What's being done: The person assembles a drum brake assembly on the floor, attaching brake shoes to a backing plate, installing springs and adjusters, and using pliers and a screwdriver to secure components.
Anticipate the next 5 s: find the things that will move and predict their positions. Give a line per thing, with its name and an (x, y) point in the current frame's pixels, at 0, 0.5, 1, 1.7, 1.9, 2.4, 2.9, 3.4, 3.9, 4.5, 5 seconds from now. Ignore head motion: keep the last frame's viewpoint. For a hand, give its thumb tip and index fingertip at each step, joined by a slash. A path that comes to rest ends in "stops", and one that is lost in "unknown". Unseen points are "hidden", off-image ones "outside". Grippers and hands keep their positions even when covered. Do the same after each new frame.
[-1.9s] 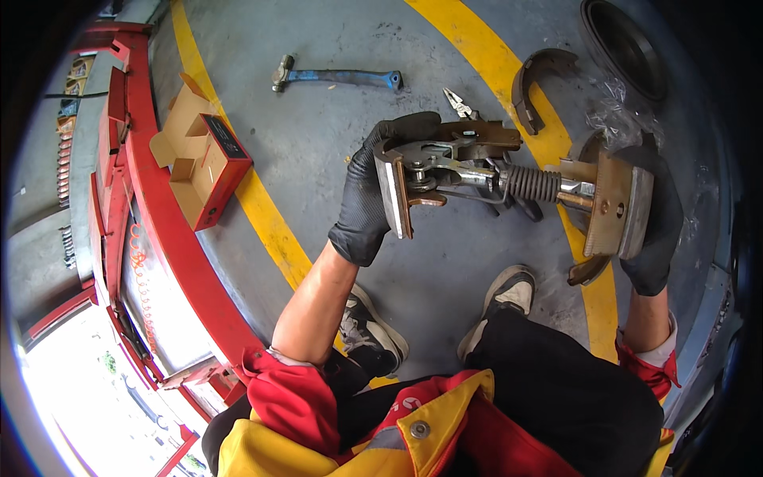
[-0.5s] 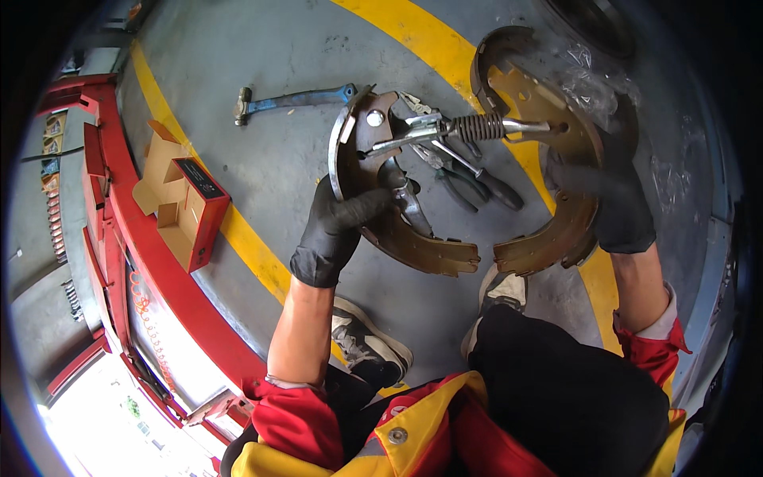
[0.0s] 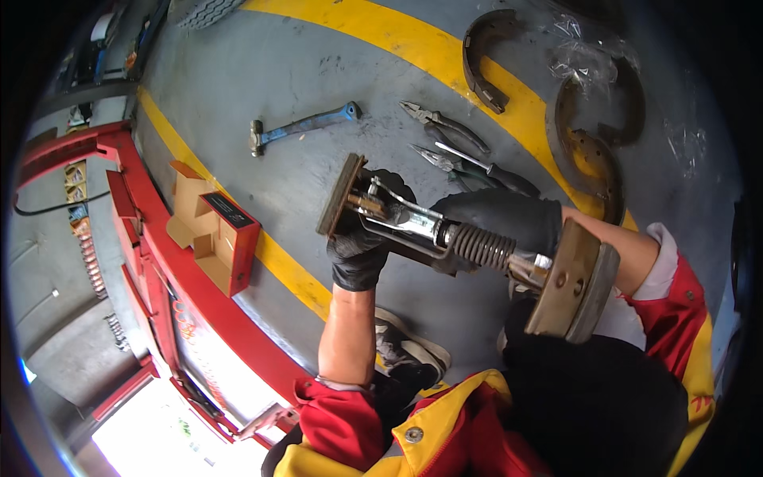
brake shoe assembly with spring and adjuster: (471, 242) (466, 275) (457, 290) (441, 260) (441, 241) (408, 234) (420, 243) (410, 246) (397, 247) (464, 166) (453, 210)
left hand: (373, 226)/(376, 187) (357, 219)/(391, 201) (379, 211)/(380, 207) (361, 194)/(386, 151) (369, 178)/(409, 144) (383, 194)/(425, 179) (369, 188)/(410, 169) (369, 191)/(413, 175) (373, 206)/(421, 196) (366, 158)/(392, 141) (393, 165)/(349, 127)
right hand: (456, 253)/(438, 237) (432, 247)/(438, 229) (428, 236)/(430, 225) (415, 233)/(423, 220) (419, 224)/(425, 204) (422, 221)/(416, 193) (432, 224)/(420, 201) (441, 217)/(417, 186) (445, 223)/(436, 209) (544, 258)/(553, 161) (521, 295)/(517, 249)

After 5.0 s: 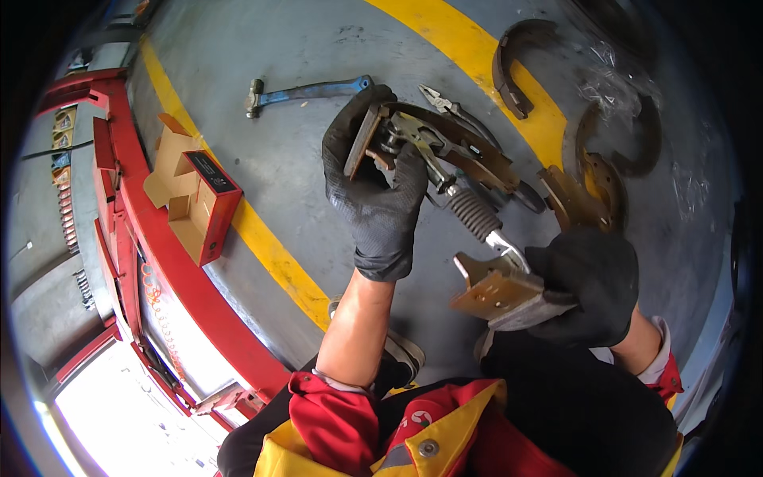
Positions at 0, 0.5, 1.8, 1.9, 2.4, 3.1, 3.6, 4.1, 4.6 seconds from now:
brake shoe assembly with spring and adjuster: (470, 210) (463, 214) (415, 154) (418, 162) (391, 232) (423, 198) (428, 224) (445, 201) (462, 148)
black-handled flat screwdriver: (522, 192) (522, 192) hidden hidden (501, 184) (516, 211) (514, 243) (538, 203) (554, 137)
left hand: (408, 149)/(368, 99) (398, 156)/(353, 94) (356, 176)/(390, 185) (356, 173)/(395, 184) (399, 187)/(418, 191) (353, 179)/(389, 159) (357, 168)/(391, 143) (353, 178)/(376, 153) (393, 173)/(399, 149)
right hand: (523, 309)/(529, 262) (524, 308)/(528, 262) (515, 193)/(515, 173) (516, 193)/(517, 176) (516, 201)/(503, 182) (513, 258)/(502, 198) (529, 300)/(500, 235) (540, 245)/(524, 194) (546, 159)/(532, 155)

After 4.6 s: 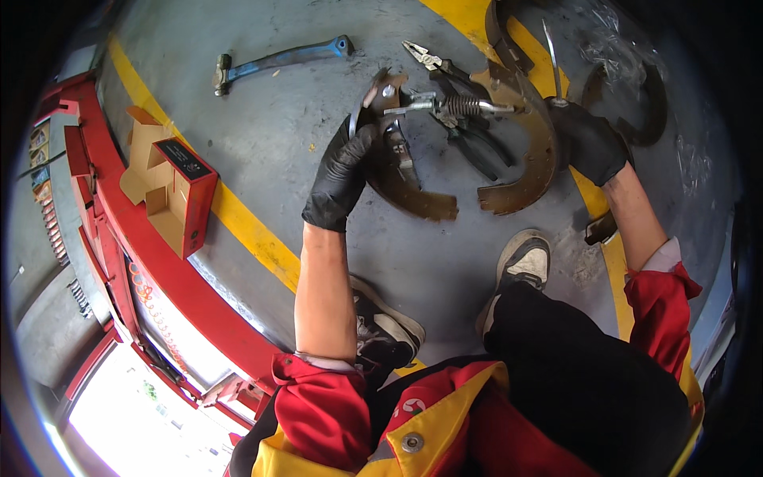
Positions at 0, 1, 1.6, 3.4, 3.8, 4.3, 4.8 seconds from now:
brake shoe assembly with spring and adjuster: (457, 107) (375, 223) (367, 267) (369, 260) (369, 258) (367, 255) (357, 261)
black-handled flat screwdriver: (558, 98) (513, 173) (386, 270) (372, 266) (360, 263) (365, 261) (353, 240)
left hand: (380, 137)/(384, 111) (312, 244)/(295, 217) (333, 279)/(301, 259) (330, 277)/(309, 262) (326, 278)/(307, 259) (324, 277)/(308, 262) (315, 271)/(301, 257)
right hand: (550, 120)/(533, 116) (500, 209)/(486, 175) (419, 278)/(385, 249) (417, 279)/(391, 233) (411, 274)/(380, 229) (411, 258)/(375, 216) (400, 233)/(352, 205)

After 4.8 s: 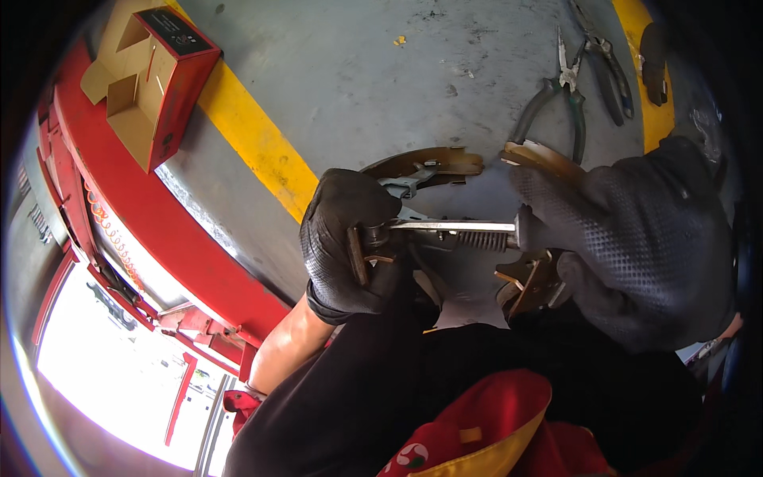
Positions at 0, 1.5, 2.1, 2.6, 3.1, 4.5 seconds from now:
brake shoe assembly with spring and adjuster: (471, 238) (471, 252) (460, 266) (463, 269) (464, 267) (484, 86)
black-handled flat screwdriver: (513, 228) (512, 272) (520, 250) (517, 247) (516, 233) (525, 202)
left hand: (385, 230)/(382, 212) (386, 234)/(386, 229) (388, 242)/(375, 199) (386, 247)/(373, 222) (379, 251)/(373, 221) (395, 127)/(388, 86)
right hand: (583, 247)/(541, 183) (563, 279)/(553, 217) (568, 230)/(553, 180) (561, 229)/(542, 185) (550, 230)/(532, 191) (566, 129)/(558, 81)

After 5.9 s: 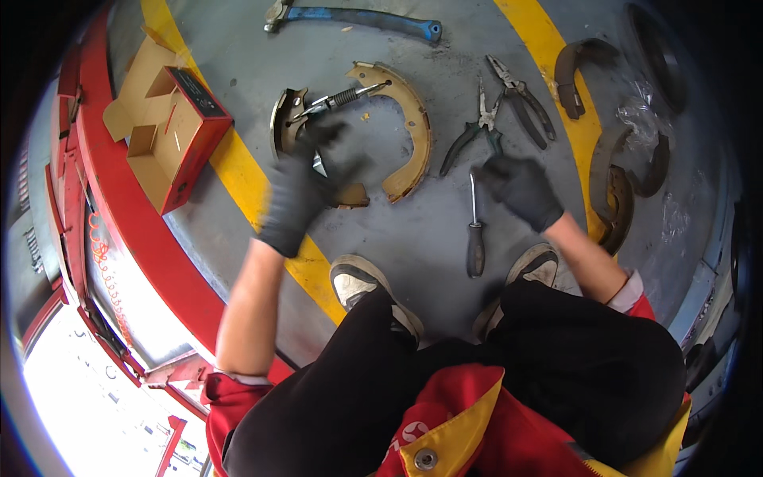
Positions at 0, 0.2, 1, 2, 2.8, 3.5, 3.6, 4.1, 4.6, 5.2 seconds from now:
brake shoe assembly with spring and adjuster: (341, 99) (341, 99) (341, 99) (341, 99) (341, 99) (341, 99) (341, 99) (345, 103) (375, 103) (513, 133)
black-handled flat screwdriver: (476, 228) (476, 228) (503, 226) (552, 196) (529, 160) stops
left hand: (361, 160)/(333, 118) (415, 199)/(399, 161) (390, 203)/(384, 171) (392, 208)/(403, 195) (268, 179)/(260, 177) (289, 192)/(261, 177) (289, 192)/(261, 178) (308, 169)/(300, 171) (316, 172)/(315, 156) (381, 230)/(383, 164)
right hand: (481, 172)/(486, 173) (472, 211)/(478, 212) (488, 208)/(502, 208) (519, 182)/(528, 181) (541, 154)/(549, 143) (529, 129)/(540, 101) (529, 129)/(540, 102) (444, 144)/(456, 124) (455, 145)/(462, 141) (562, 185)/(551, 156)

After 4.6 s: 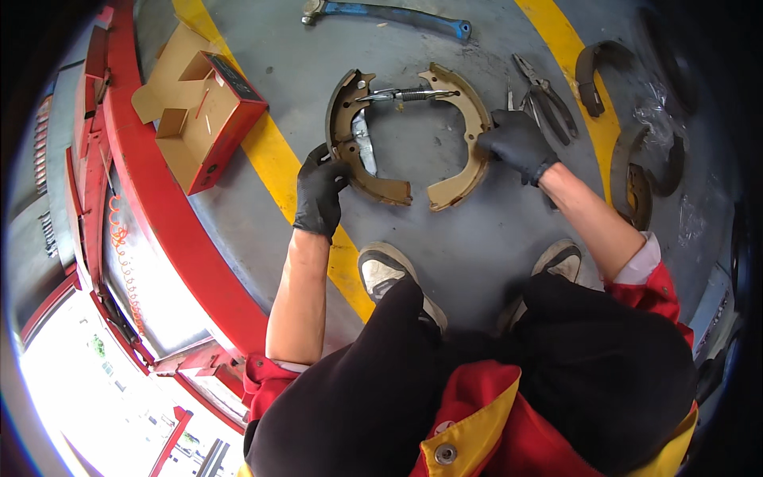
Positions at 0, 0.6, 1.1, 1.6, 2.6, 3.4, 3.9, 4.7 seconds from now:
brake shoe assembly with spring and adjuster: (408, 94) (538, 117) (578, 117) (539, 110) (467, 114) (453, 114) (429, 136) (419, 130)
green-handled needle-nose pliers: (511, 105) (511, 105) (511, 105) (511, 105) (511, 105) (511, 105) (511, 105) (567, 103)
left hand: (347, 160)/(346, 146) (420, 205)/(420, 146) (471, 207)/(456, 142) (437, 206)/(421, 147) (393, 146)/(392, 139) (402, 128)/(398, 104) (382, 155)/(387, 137) (382, 152)/(387, 147)
right hand: (483, 138)/(489, 136) (586, 171)/(574, 147) (627, 179)/(600, 162) (599, 167)/(574, 155) (521, 165)/(511, 153) (515, 143)/(502, 141) (545, 163)/(559, 162) (570, 121)/(561, 124)

